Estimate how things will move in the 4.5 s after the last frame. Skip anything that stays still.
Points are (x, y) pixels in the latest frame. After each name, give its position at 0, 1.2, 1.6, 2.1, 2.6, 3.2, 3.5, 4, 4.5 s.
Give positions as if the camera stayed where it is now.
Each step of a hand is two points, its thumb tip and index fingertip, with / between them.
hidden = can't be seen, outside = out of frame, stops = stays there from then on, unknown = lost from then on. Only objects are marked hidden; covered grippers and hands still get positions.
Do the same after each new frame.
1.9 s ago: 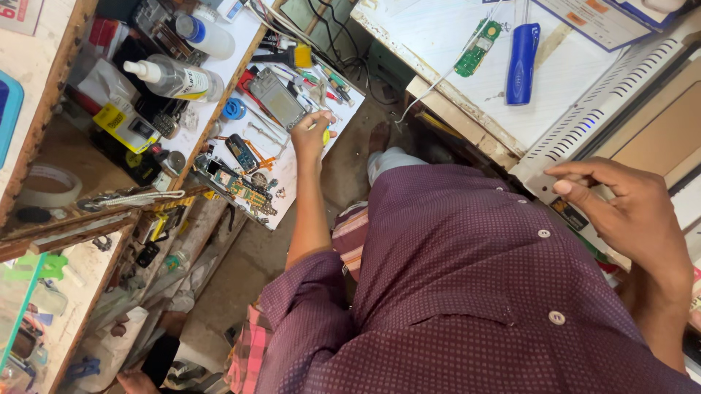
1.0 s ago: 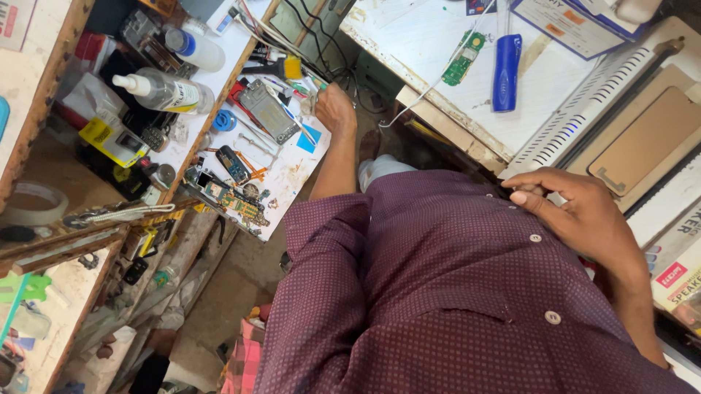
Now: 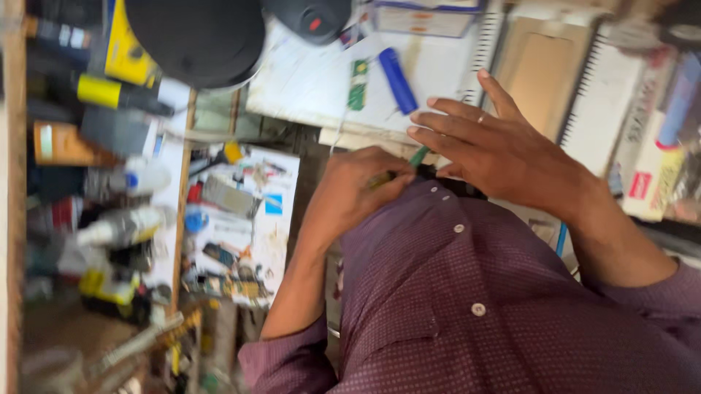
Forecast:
green-handled screwdriver with white cap: (417, 158) (679, 172) (630, 170) (576, 167) (529, 164) (556, 162) (585, 170) (606, 168) (628, 166)
small yellow wire spool: (380, 180) hidden (529, 142) (519, 147) (507, 136) (495, 125) (492, 124) (488, 125) (479, 123)
left hand: (403, 180)/(406, 167) (533, 131)/(535, 130) (545, 156)/(547, 151) (533, 160)/(531, 155) (541, 142)/(533, 146) (524, 135)/(519, 139) (524, 132)/(519, 136) (519, 132)/(518, 136) (510, 129)/(508, 132)
right hand: (446, 177)/(420, 135) (679, 184)/(684, 166) (545, 153)/(541, 136) (537, 163)/(532, 153) (537, 172)/(525, 161) (567, 169)/(551, 163) (589, 157)/(569, 160) (614, 148)/(592, 154) (642, 148)/(618, 151)

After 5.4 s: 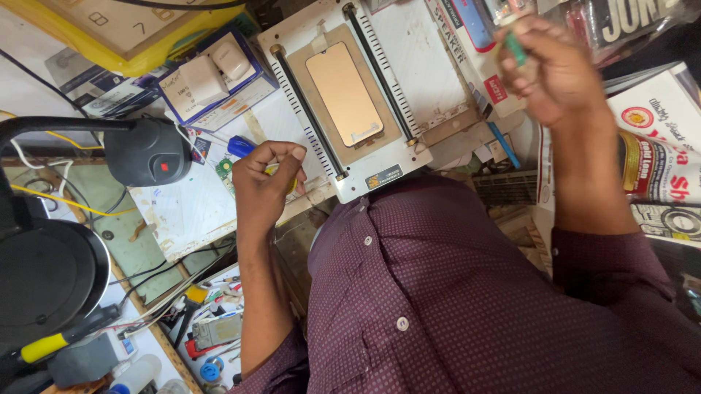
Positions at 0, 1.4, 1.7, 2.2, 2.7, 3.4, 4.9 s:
green-handled screwdriver with white cap: (515, 48) (407, 141) (407, 113) (402, 138) (383, 117) (400, 116) (396, 117)
small yellow wire spool: (279, 175) (328, 150) (337, 153) (352, 157) (366, 162) (331, 130) (365, 90)
left hand: (300, 152)/(304, 152) (351, 145)/(351, 142) (372, 152)/(373, 147) (372, 156)/(369, 155) (376, 146)/(386, 144) (354, 130)/(370, 128) (363, 93)/(372, 69)
right hand: (516, 27)/(506, 42) (389, 162)/(387, 154) (388, 120)/(392, 112) (386, 140)/(390, 134) (385, 116)/(393, 112) (394, 99)/(380, 101) (390, 104)/(382, 105)

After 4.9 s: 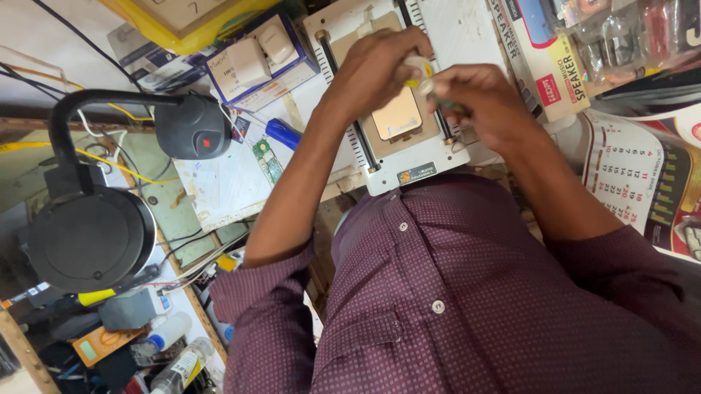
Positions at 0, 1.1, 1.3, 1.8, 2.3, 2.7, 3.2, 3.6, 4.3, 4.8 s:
green-handled screwdriver with white cap: (445, 102) (475, 57) (475, 59) (479, 57) (478, 41) (470, 20) outside outside outside outside
small yellow wire spool: (416, 72) (361, 117) (362, 121) (349, 111) (336, 102) (326, 94) hidden hidden hidden hidden
left hand: (414, 75)/(426, 51) (361, 88)/(356, 96) (358, 104)/(375, 85) (370, 116)/(385, 118) (363, 103)/(365, 106) (350, 79)/(344, 87) (342, 62)/(330, 87) (341, 64)/(332, 91) (340, 65)/(333, 89) (339, 73)/(333, 93)
right hand: (440, 88)/(431, 89) (485, 37)/(468, 38) (485, 39)/(468, 41) (488, 38)/(471, 39) (485, 20)/(464, 14) (453, 17)/(450, 25) (404, 15)/(417, 10) (399, 6)/outside (405, 7)/outside (406, 7)/(420, 1)

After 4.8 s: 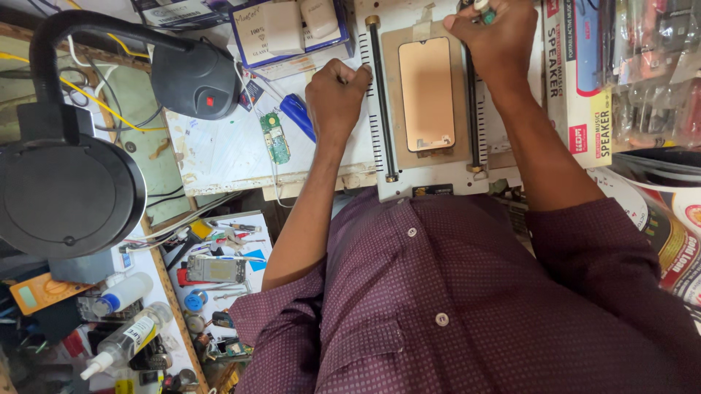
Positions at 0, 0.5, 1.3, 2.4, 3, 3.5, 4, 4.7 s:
green-handled screwdriver with white cap: (487, 15) (502, 19) (497, 24) (505, 23) (484, 25) (484, 24) (486, 29) (509, 36)
left hand: (366, 67)/(355, 86) (369, 69)/(358, 86) (366, 80)/(355, 96) (370, 90)/(360, 107) (365, 105)/(353, 124) (367, 107)/(357, 126) (369, 108)/(359, 127) (375, 103)/(365, 118)
right hand: (447, 19)/(463, 17) (458, 23)/(477, 14) (457, 28)/(473, 15) (463, 18)/(487, 8) (445, 22)/(469, 16) (445, 24)/(463, 23) (448, 27)/(466, 29) (466, 27)/(482, 27)

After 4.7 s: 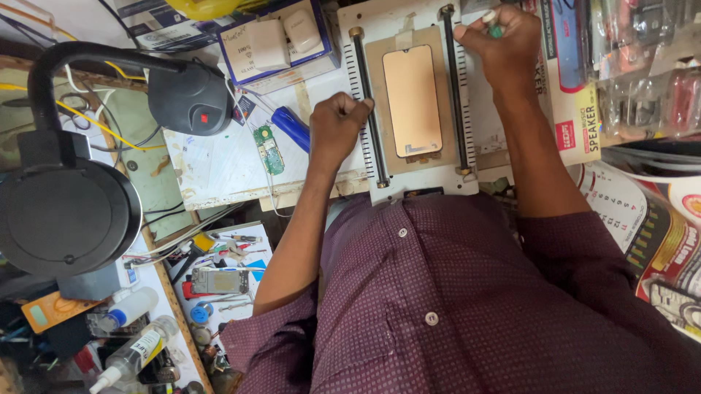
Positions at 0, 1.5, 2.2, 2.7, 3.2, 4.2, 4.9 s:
green-handled screwdriver with white cap: (495, 30) (491, 46) (491, 45) (474, 39) (488, 51) (506, 88) (496, 63)
left hand: (365, 105)/(357, 121) (361, 106)/(349, 125) (359, 103)/(350, 120) (348, 115)/(338, 132) (348, 92)/(336, 108) (368, 69)/(355, 82) (348, 86)/(342, 96)
right hand: (451, 23)/(467, 22) (462, 46)/(477, 26) (461, 40)/(463, 32) (441, 29)/(453, 29) (459, 46)/(472, 47) (481, 86)/(491, 94) (495, 37)/(484, 43)

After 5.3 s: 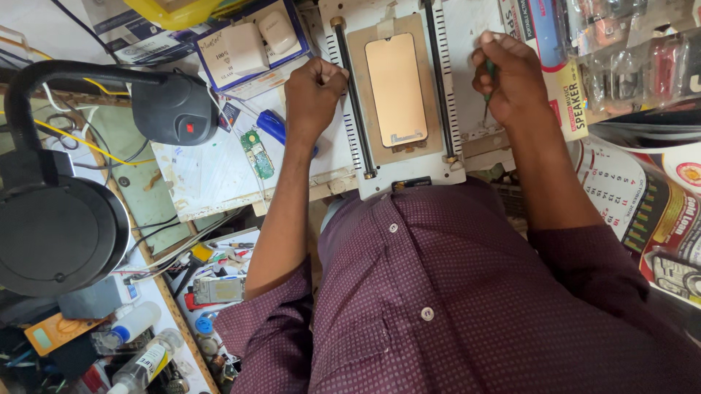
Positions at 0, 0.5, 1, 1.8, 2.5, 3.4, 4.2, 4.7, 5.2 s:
green-handled screwdriver with white cap: (489, 68) (465, 45) (488, 49) (485, 51) (480, 47) (489, 57) (465, 64) (489, 70) (467, 81)
left hand: (341, 76)/(341, 78) (321, 98)/(317, 107) (335, 83)/(335, 87) (335, 89)/(333, 95) (331, 101)/(332, 101) (338, 93)/(340, 96) (323, 119)/(325, 122) (337, 115)/(339, 118) (320, 140)/(324, 140)
right hand: (486, 32)/(482, 44) (441, 46)/(446, 51) (468, 52)/(474, 57) (465, 57)/(470, 62) (460, 54)/(463, 56) (470, 66)/(477, 70) (454, 67)/(460, 69) (473, 77)/(478, 79) (449, 90)/(451, 89)

